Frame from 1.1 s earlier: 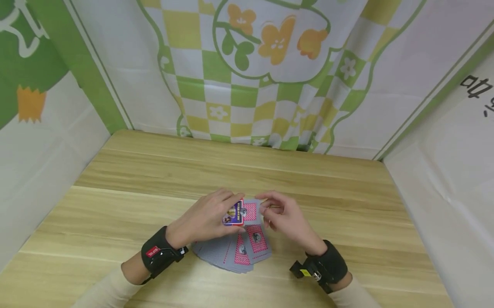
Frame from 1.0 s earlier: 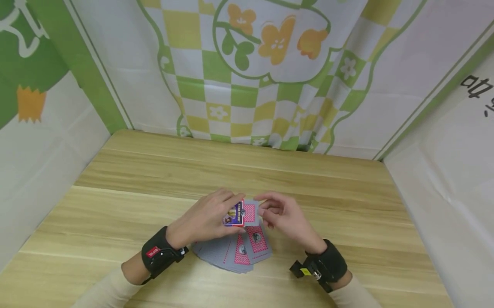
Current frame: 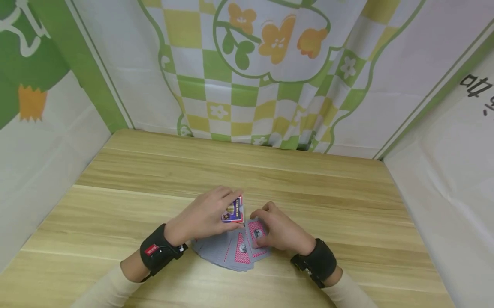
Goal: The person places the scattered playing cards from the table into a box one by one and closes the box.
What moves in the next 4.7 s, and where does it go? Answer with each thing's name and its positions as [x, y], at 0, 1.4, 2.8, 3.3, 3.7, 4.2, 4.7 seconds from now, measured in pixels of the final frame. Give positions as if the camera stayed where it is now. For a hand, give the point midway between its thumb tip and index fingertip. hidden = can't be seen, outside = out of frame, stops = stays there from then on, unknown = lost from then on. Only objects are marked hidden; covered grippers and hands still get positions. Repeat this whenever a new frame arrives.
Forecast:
red-backed playing card: [258, 234] [263, 207] hidden hidden hidden hidden hidden
red-backed playing card: hidden [268, 246] [268, 246] [268, 246] [267, 243] [263, 212] [262, 205]
right hand: [246, 230] [264, 194] [242, 214] [254, 229] [259, 235] [262, 201] [260, 193]

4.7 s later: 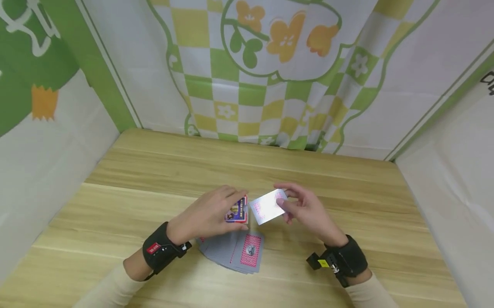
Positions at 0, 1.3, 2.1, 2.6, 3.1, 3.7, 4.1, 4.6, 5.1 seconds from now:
red-backed playing card: [269, 206] [256, 212] hidden hidden hidden hidden hidden hidden hidden
red-backed playing card: [250, 251] [250, 251] [250, 251] [250, 250] [253, 247] [256, 244] [266, 212] [261, 204] [250, 214]
right hand: [267, 194] [256, 203] [248, 211] [248, 241] [251, 237] [251, 228] [266, 200] [267, 202] [252, 216]

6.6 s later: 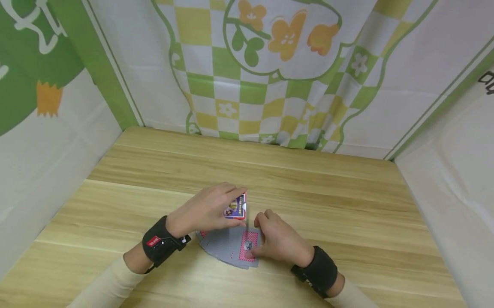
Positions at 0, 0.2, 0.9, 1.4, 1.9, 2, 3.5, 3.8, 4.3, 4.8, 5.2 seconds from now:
red-backed playing card: [249, 246] [250, 245] [252, 238] [262, 216] [267, 208] [267, 207] hidden hidden hidden hidden hidden
red-backed playing card: hidden hidden hidden [254, 240] [254, 240] [254, 240] [254, 240] [254, 240] [257, 240] [257, 238] [270, 214]
right hand: [246, 238] [248, 239] [249, 229] [260, 209] [264, 198] [264, 198] [254, 215] [255, 231] [255, 236] [256, 230] [264, 208]

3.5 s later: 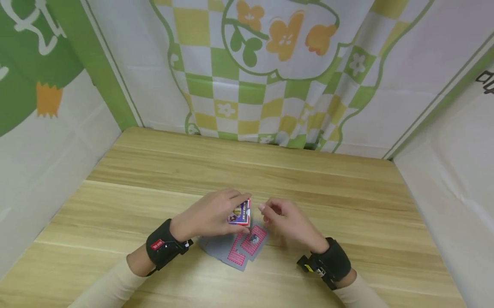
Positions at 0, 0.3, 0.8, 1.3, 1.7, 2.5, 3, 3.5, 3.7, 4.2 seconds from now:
red-backed playing card: [254, 240] [254, 240] [256, 240] [256, 238] [268, 214] [266, 205] [256, 207] hidden hidden hidden
right hand: [253, 215] [254, 230] [254, 235] [255, 230] [263, 207] [262, 201] [257, 201] [251, 214] stops

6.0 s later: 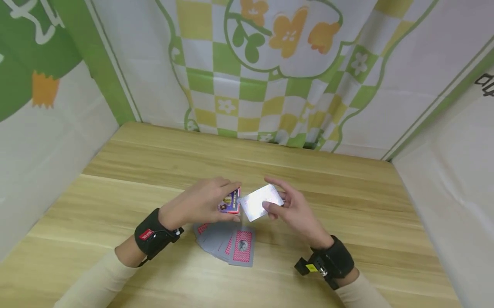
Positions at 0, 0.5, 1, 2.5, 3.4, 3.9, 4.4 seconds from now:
purple and red card box: [228, 202] [233, 205] [239, 215] [231, 203] [233, 204] [238, 211] [236, 210]
red-backed playing card: [242, 246] [242, 246] [242, 246] [246, 235] [260, 198] [252, 211] hidden
left hand: [233, 200] [239, 205] [243, 211] [234, 201] [238, 202] [241, 210] [239, 208]
right hand: [257, 191] [250, 199] [244, 205] [251, 225] [262, 198] [244, 212] [243, 214]

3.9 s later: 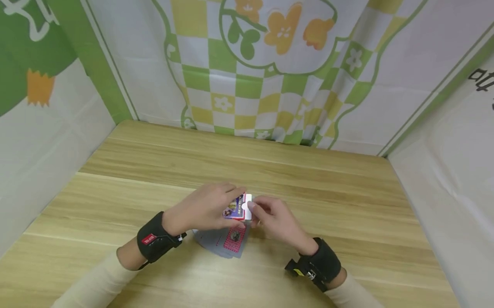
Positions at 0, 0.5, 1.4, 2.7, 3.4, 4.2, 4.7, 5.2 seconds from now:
purple and red card box: [235, 207] [233, 206] [228, 201] [232, 203] [236, 210] [231, 201] [228, 198] [227, 197]
red-backed playing card: [235, 237] [235, 237] [238, 233] [254, 200] hidden hidden hidden hidden
red-backed playing card: hidden hidden hidden [239, 236] [239, 236] [241, 235] [241, 232] [258, 203]
left hand: [237, 206] [236, 205] [231, 198] [237, 203] [240, 207] [234, 198] [233, 197] [230, 195]
right hand: [241, 208] [240, 211] [239, 229] [250, 198] [241, 210] [240, 232] [244, 221] [262, 196]

